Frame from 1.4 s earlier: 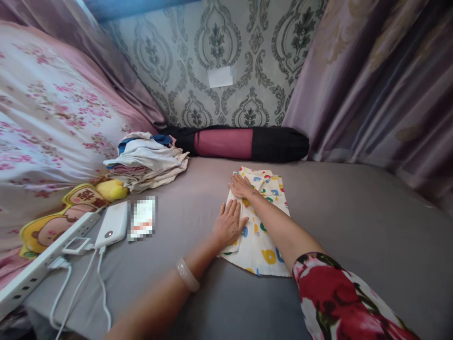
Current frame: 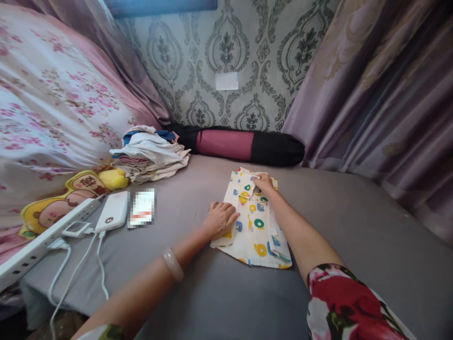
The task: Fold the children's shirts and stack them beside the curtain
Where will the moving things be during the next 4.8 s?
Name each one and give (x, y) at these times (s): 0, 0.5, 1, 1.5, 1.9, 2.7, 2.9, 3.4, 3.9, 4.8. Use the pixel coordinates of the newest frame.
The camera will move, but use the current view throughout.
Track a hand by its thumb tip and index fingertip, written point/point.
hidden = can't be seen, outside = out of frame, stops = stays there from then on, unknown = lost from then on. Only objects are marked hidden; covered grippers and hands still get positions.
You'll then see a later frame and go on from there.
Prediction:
left hand: (238, 214)/(237, 211) (219, 193)/(218, 187) (219, 194)/(217, 187) unknown
right hand: (253, 179)/(254, 179) (246, 180)/(246, 183) (236, 185)/(233, 184) (228, 182)/(231, 180) (228, 178)/(232, 172) (229, 181)/(233, 175) (229, 181)/(233, 175) (235, 182)/(239, 176) (244, 178)/(248, 172) (253, 177)/(260, 174)

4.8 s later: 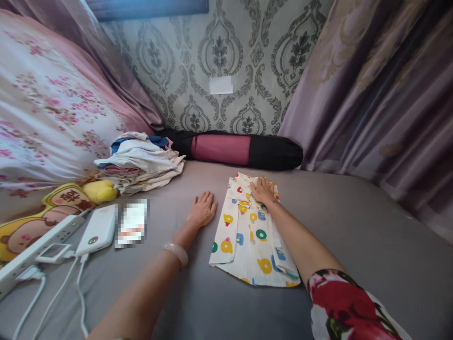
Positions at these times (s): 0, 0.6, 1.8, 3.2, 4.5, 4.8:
white children's shirt with colorful letters: (253, 230) (253, 230) (250, 227) (253, 229) (253, 214) (254, 214)
right hand: (252, 183)/(259, 179) (243, 181)/(248, 176) (260, 214)/(262, 201) (293, 280)/(282, 279) (288, 235)/(283, 226) (276, 239)/(270, 224)

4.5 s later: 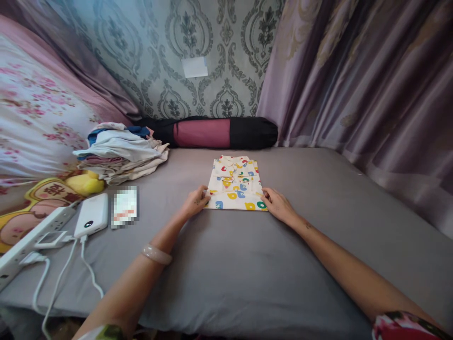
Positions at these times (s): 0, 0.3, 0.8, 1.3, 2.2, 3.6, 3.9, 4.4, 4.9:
white children's shirt with colorful letters: (236, 185) (235, 184) (236, 183) (236, 183) (236, 184) (234, 181) (235, 180) (236, 181) (239, 201)
left hand: (209, 197)/(209, 191) (216, 198)/(218, 190) (233, 205)/(232, 193) (231, 204)/(231, 192) (223, 202)/(224, 191) (231, 206)/(229, 208) (229, 207)/(228, 205) (204, 203)/(218, 194) (200, 227)/(221, 219)
right hand: (264, 197)/(261, 192) (253, 200)/(250, 190) (234, 211)/(232, 197) (238, 209)/(234, 197) (251, 207)/(248, 194) (241, 209)/(238, 204) (246, 204)/(241, 204) (269, 203)/(254, 196) (285, 230)/(263, 222)

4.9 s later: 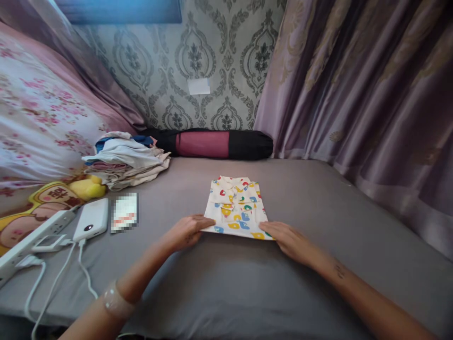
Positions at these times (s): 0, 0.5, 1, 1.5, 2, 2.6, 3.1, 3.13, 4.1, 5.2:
white children's shirt with colorful letters: (236, 208) (237, 205) (237, 197) stops
left hand: (197, 232)/(218, 224) (211, 207)/(213, 207) (212, 189)/(214, 190) (215, 185)/(215, 186) (214, 186)/(212, 186) (213, 188)/(214, 186) (215, 186)/(212, 187) (215, 185)/(212, 187) (233, 196)/(230, 189) (229, 188)/(226, 182)
right hand: (280, 237)/(258, 228) (268, 210)/(270, 218) (258, 191)/(258, 196) (258, 188)/(258, 188) (259, 189)/(258, 187) (261, 189)/(259, 188) (258, 188)/(258, 188) (257, 188)/(258, 188) (236, 196)/(235, 187) (238, 189)/(241, 180)

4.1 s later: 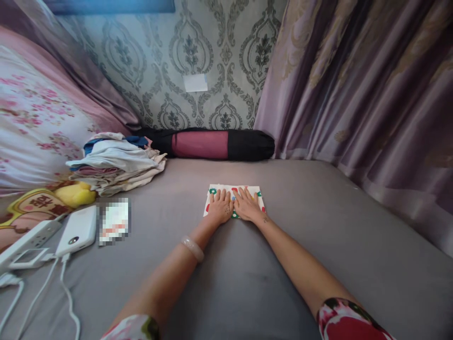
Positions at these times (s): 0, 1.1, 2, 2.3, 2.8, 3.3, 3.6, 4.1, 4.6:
left hand: (232, 201)/(230, 193) (228, 193)/(225, 185) (223, 195)/(219, 187) (223, 195)/(218, 187) (218, 199)/(218, 193) (208, 200)/(212, 193) (208, 200)/(211, 193) (203, 203)/(207, 191) (200, 200)/(203, 190)
right hand: (236, 201)/(234, 191) (238, 194)/(241, 184) (245, 195)/(247, 187) (245, 195)/(248, 187) (243, 200)/(247, 191) (226, 197)/(230, 188) (226, 197)/(230, 188) (222, 195)/(226, 187) (212, 194)/(216, 185)

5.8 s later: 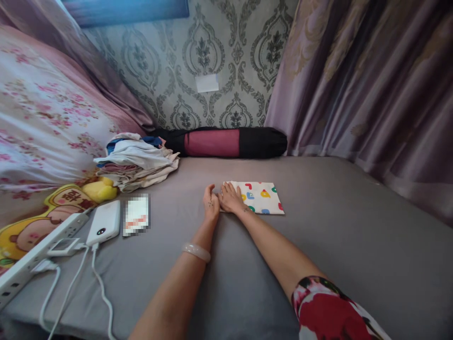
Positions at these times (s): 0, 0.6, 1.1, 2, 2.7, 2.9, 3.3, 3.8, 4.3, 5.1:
white children's shirt with colorful letters: (251, 197) (252, 197) (251, 197) (249, 197) (250, 198) (249, 199) (249, 199) (250, 194) (252, 167) (252, 195)
left hand: (211, 193)/(215, 185) (229, 196)/(232, 187) (233, 197)/(233, 189) (241, 201)/(234, 190) (238, 184)/(235, 184) (235, 184)/(235, 183) (234, 185)/(233, 182) (233, 180)/(234, 179) (229, 162)/(235, 160) (228, 207)/(237, 204)
right hand: (219, 193)/(221, 185) (239, 193)/(240, 184) (240, 194)/(241, 185) (252, 193)/(254, 185) (262, 185)/(263, 188) (263, 186)/(262, 184) (263, 189)/(261, 188) (267, 185)/(265, 186) (274, 167)/(266, 165) (278, 207)/(268, 207)

